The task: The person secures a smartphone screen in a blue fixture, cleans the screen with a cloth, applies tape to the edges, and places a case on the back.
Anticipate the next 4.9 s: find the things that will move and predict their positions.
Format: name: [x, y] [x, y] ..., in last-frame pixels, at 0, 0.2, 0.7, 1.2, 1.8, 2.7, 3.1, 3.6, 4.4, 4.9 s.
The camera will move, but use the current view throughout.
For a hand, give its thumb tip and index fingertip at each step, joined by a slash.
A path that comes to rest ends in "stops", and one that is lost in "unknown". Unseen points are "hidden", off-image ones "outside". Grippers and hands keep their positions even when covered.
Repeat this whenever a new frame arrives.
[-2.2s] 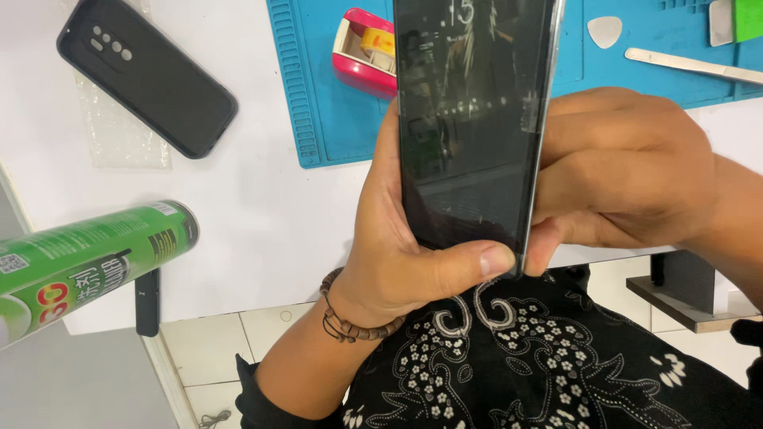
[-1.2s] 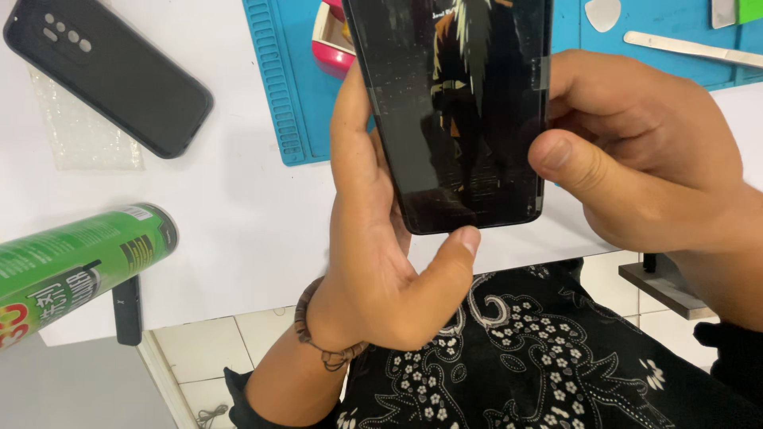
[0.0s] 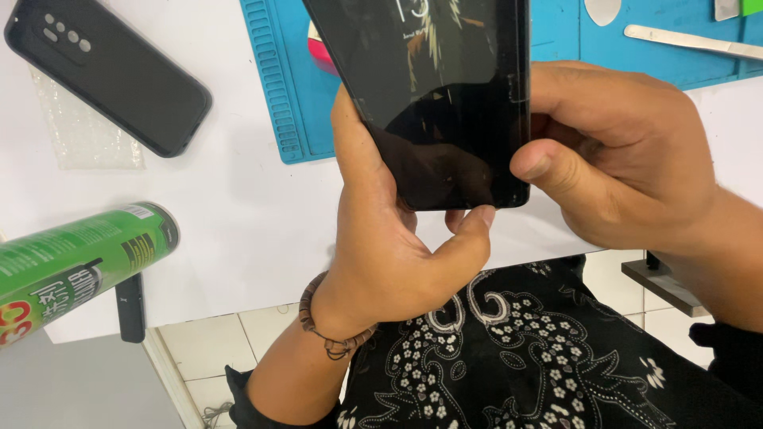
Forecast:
smartphone: [439, 77] [438, 61] [376, 180] [375, 185] [397, 168] [441, 220] [432, 206] [426, 207] [408, 268] [408, 281]
pink tape dispenser: [318, 48] [318, 48] [318, 48] [318, 48] [371, 40] [396, 49] stops
piece of clear tape: hidden hidden hidden hidden [452, 88] [467, 163] [479, 168] [475, 163] [483, 302] [481, 319]
left hand: [486, 204]/[383, 60] [423, 190]/[386, 53] [323, 144]/[366, 66] [358, 156]/[363, 71] [417, 166]/[405, 62] [431, 161]/[423, 119] [460, 177]/[425, 132] [467, 178]/[414, 151] [460, 310]/[388, 232] [462, 334]/[395, 243]
right hand: [528, 156]/[478, 115] [515, 163]/[478, 136] [459, 50]/[447, 25] [459, 71]/[472, 90] [456, 93]/[461, 107] [496, 168]/[504, 182] [510, 165]/[514, 174] [505, 177]/[516, 175] [508, 307]/[488, 287] [495, 302]/[475, 310]

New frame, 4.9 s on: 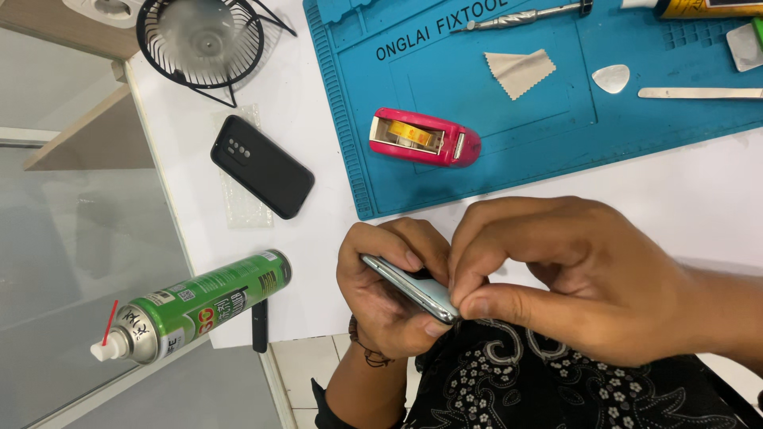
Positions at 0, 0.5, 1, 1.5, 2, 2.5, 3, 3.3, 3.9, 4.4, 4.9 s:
smartphone: [412, 290] [447, 310] [436, 295] [485, 211] [362, 197] [397, 183] [400, 173] [418, 158] [376, 182] [409, 215] [409, 158]
piece of clear tape: [458, 315] [476, 351] hidden hidden hidden hidden hidden hidden hidden hidden hidden
piece of clear tape: hidden hidden hidden hidden hidden hidden [479, 147] [474, 150] [478, 233] [509, 312] [501, 243]
left hand: [443, 323]/[408, 267] [461, 354]/[453, 278] [411, 306]/[407, 251] [328, 235]/[390, 216] [331, 242]/[418, 180] [386, 218]/[429, 157] [400, 230]/[454, 175] [423, 213]/[457, 185] [349, 256]/[374, 166] [456, 282]/[431, 162] [466, 233]/[401, 161]
right hand: [464, 303]/[456, 310] [474, 340]/[513, 271] [469, 257]/[479, 224] [517, 149]/[515, 215] [453, 122]/[452, 111] [460, 125]/[465, 140] [484, 143]/[502, 160] [482, 150]/[489, 160] [486, 241]/[520, 192] [474, 322]/[530, 310] [524, 244]/[529, 258]

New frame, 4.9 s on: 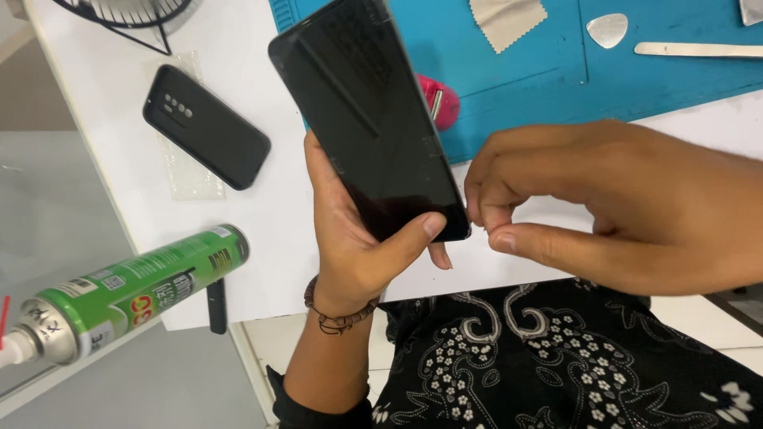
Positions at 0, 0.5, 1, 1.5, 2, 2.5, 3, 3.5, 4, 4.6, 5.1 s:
smartphone: [370, 125] [380, 131] [383, 148] [381, 163] [412, 186] [513, 240] [575, 196] [488, 159] [340, 181] [332, 200] [328, 202]
black phone case: [206, 126] [206, 126] [206, 126] [206, 126] [206, 126] [206, 126] [234, 115] [271, 201] [350, 179] [345, 181] [345, 186]
piece of clear tape: [479, 229] [473, 231] [482, 255] [446, 310] hidden hidden hidden hidden hidden hidden hidden
left hand: [438, 217]/[361, 129] [447, 235]/[339, 97] [446, 252]/[360, 108] [423, 304]/[376, 109] [422, 316]/[385, 112] [345, 249]/[464, 149] [184, 135]/[115, 94] [201, 206]/[186, 198] [265, 216]/[296, 159] [243, 226]/[274, 167] [219, 235]/[240, 190]
right hand: [505, 231]/[510, 246] [487, 235]/[507, 247] [499, 245]/[520, 260] [452, 301]/[458, 281] [475, 283]/[503, 214] [551, 275]/[486, 158] [623, 296]/[543, 182] [504, 289]/[521, 115] [381, 222]/[373, 145] [392, 249]/[379, 145] [453, 186]/[423, 173]

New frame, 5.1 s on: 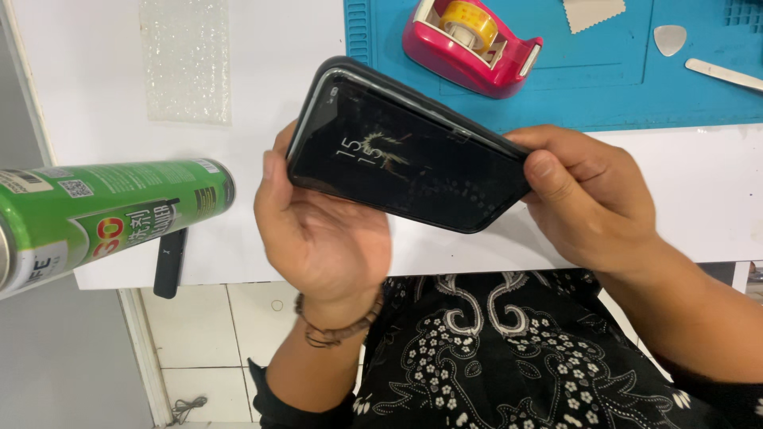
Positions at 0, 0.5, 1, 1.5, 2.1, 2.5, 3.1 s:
smartphone: [405, 153] [460, 193] [481, 192] [470, 171] [581, 95] [624, 60] [567, 91]
black phone case: [405, 143] [461, 184] [480, 186] [466, 167] [572, 95] [611, 62] [550, 98]
pink tape dispenser: [471, 48] [471, 48] [471, 48] [471, 48] [471, 48] [479, 68] outside
left hand: [270, 161]/[320, 109] [354, 162]/[388, 148] [331, 188]/[382, 153] [322, 196]/[396, 142] [475, 166]/[396, 30] [442, 92]/[487, 1] outside
right hand: [538, 164]/[491, 148] [568, 170]/[533, 165] [599, 162]/[554, 153] [598, 162]/[543, 147] [560, 180]/[656, 45] [616, 140]/[699, 12] [567, 158]/[606, 34]

